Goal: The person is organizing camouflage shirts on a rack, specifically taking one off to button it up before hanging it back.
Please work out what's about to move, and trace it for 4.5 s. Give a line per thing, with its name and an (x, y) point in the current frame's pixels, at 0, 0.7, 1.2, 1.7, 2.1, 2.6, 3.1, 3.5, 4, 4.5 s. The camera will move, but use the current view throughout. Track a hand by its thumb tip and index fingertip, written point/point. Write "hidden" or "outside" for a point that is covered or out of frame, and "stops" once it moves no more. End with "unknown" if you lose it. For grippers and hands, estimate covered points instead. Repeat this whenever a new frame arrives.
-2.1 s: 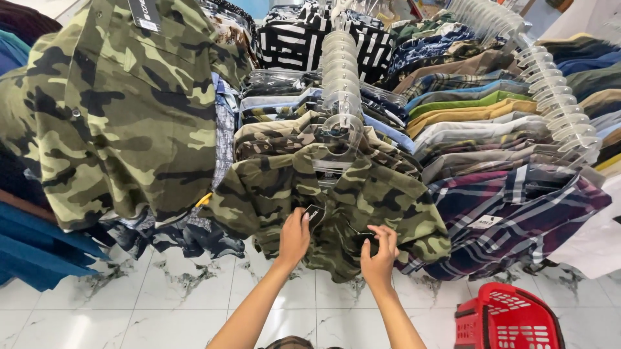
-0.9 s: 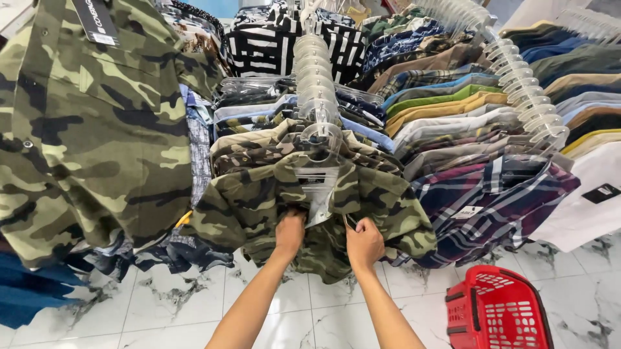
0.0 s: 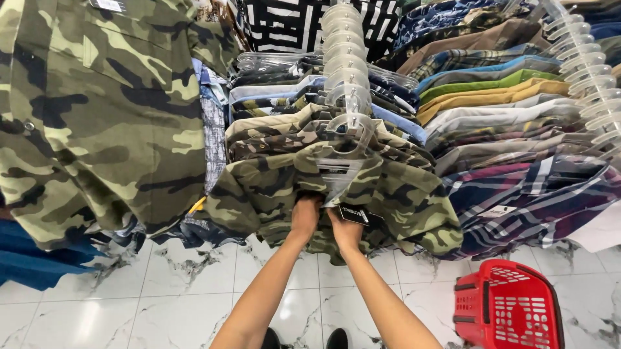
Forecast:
green camouflage button-up shirt: (333, 196) (333, 199) (331, 205) (333, 208) (332, 217) stops
left hand: (319, 201)/(318, 208) (307, 224)/(307, 226) (312, 245)/(312, 243) (318, 252)/(315, 252) (324, 252)/(323, 248) (331, 257)/(328, 251) (338, 262)/(335, 256) (340, 262)/(336, 257) (339, 260)/(335, 256) (336, 256)/(336, 251)
right hand: (329, 211)/(345, 203) (332, 218)/(337, 213) (331, 239)/(334, 235) (336, 248)/(336, 245) (348, 243)/(344, 241) (346, 247)/(341, 246) (343, 255)/(346, 255) (341, 259)/(342, 259) (342, 261)/(342, 256) (343, 258)/(342, 251)

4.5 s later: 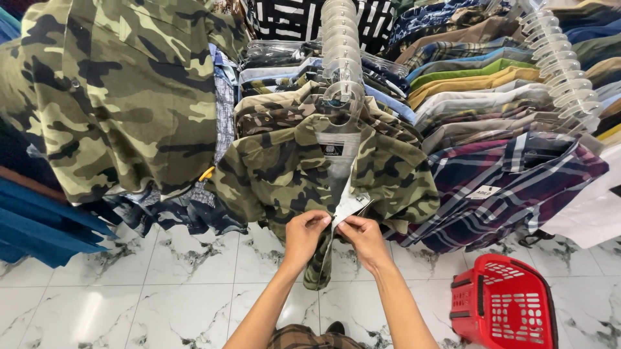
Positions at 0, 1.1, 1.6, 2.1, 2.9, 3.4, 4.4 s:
left hand: (329, 217)/(329, 214) (323, 213)/(326, 213) (325, 213)/(328, 214) (327, 217)/(329, 216) (314, 228)/(314, 224) (305, 181)/(314, 176) (321, 175)/(320, 173)
right hand: (336, 222)/(335, 217) (326, 221)/(331, 216) (330, 220)/(332, 217) (336, 217)/(333, 216) (339, 211)/(342, 209) (328, 191)/(344, 184) (338, 187)/(345, 187)

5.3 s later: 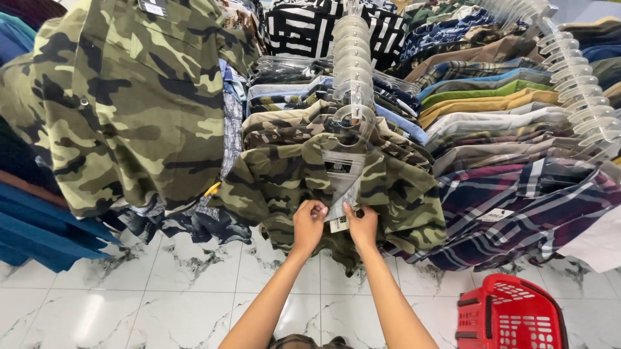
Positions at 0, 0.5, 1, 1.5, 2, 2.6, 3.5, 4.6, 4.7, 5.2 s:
left hand: (326, 208)/(324, 209) (322, 220)/(322, 219) (327, 227)/(326, 224) (333, 229)/(333, 224) (339, 225)/(338, 221) (334, 230)/(333, 226) (333, 230)/(333, 226) (337, 213)/(335, 209) (340, 214)/(338, 209) (345, 217)/(342, 213)
right hand: (344, 204)/(353, 205) (343, 224)/(349, 225) (336, 232)/(344, 233) (337, 227)/(346, 234) (344, 217)/(351, 222) (362, 221)/(366, 225) (342, 242)/(348, 232) (350, 216)/(355, 213) stops

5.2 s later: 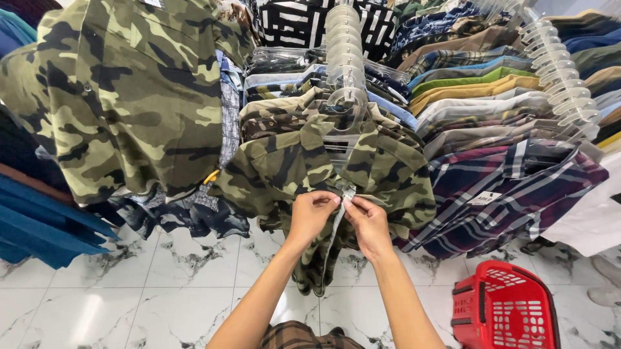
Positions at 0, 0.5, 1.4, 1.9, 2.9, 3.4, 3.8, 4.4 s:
left hand: (340, 199)/(337, 196) (339, 199)/(339, 195) (329, 194)/(333, 198) (327, 200)/(332, 202) (324, 202)/(328, 206) (324, 197)/(328, 196) (325, 179)/(325, 168) (335, 170)/(332, 170)
right hand: (344, 200)/(346, 195) (347, 200)/(346, 196) (332, 204)/(338, 199) (338, 204)/(339, 203) (337, 207)/(338, 203) (338, 197)/(356, 202) (342, 184)/(348, 183) (347, 188)/(348, 189)

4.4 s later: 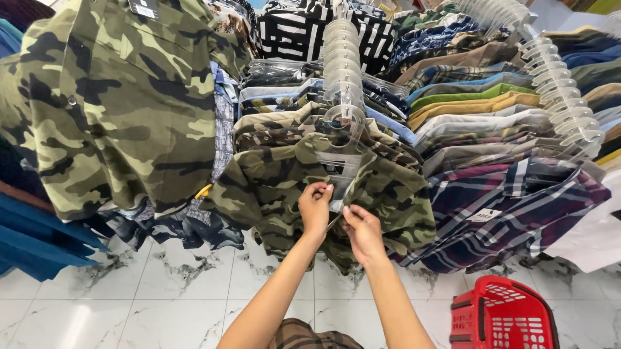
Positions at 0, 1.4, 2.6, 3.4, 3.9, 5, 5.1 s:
left hand: (331, 186)/(329, 186) (334, 199)/(336, 197) (335, 196)/(339, 194) (330, 188)/(331, 193) (326, 191)/(327, 196) (285, 151)/(282, 152) (273, 168)/(269, 157)
right hand: (344, 206)/(345, 207) (340, 201)/(343, 199) (336, 198)/(342, 196) (331, 197)/(335, 193) (337, 197)/(334, 197) (381, 165)/(387, 161) (386, 180)/(397, 170)

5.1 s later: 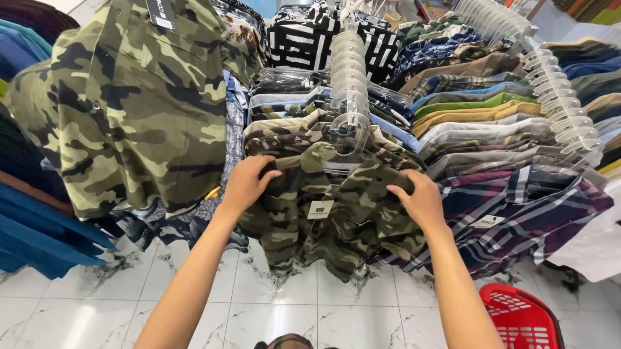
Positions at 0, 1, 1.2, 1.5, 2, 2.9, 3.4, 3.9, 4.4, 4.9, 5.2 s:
green camouflage button-up shirt: (332, 206) (330, 214) (329, 211) (329, 209) (329, 217) (334, 261) (330, 268) (326, 264) (325, 266) (326, 271) (326, 264)
left hand: (280, 170)/(276, 159) (194, 235)/(191, 239) (254, 241)/(247, 237) (279, 213)/(259, 213) (263, 234)/(259, 224) (262, 336)/(263, 328) (240, 345)/(246, 334) (225, 332)/(222, 348) (229, 333)/(236, 340) (234, 341)/(234, 334) (248, 328)/(248, 326)
right hand: (389, 184)/(400, 174) (462, 238)/(469, 233) (373, 258)/(381, 251) (372, 239)/(386, 244) (371, 273)/(377, 275) (410, 335)/(407, 335) (410, 348)/(404, 344) (415, 342)/(409, 338) outside/(400, 334) (416, 336)/(412, 330) (407, 326)/(402, 323)

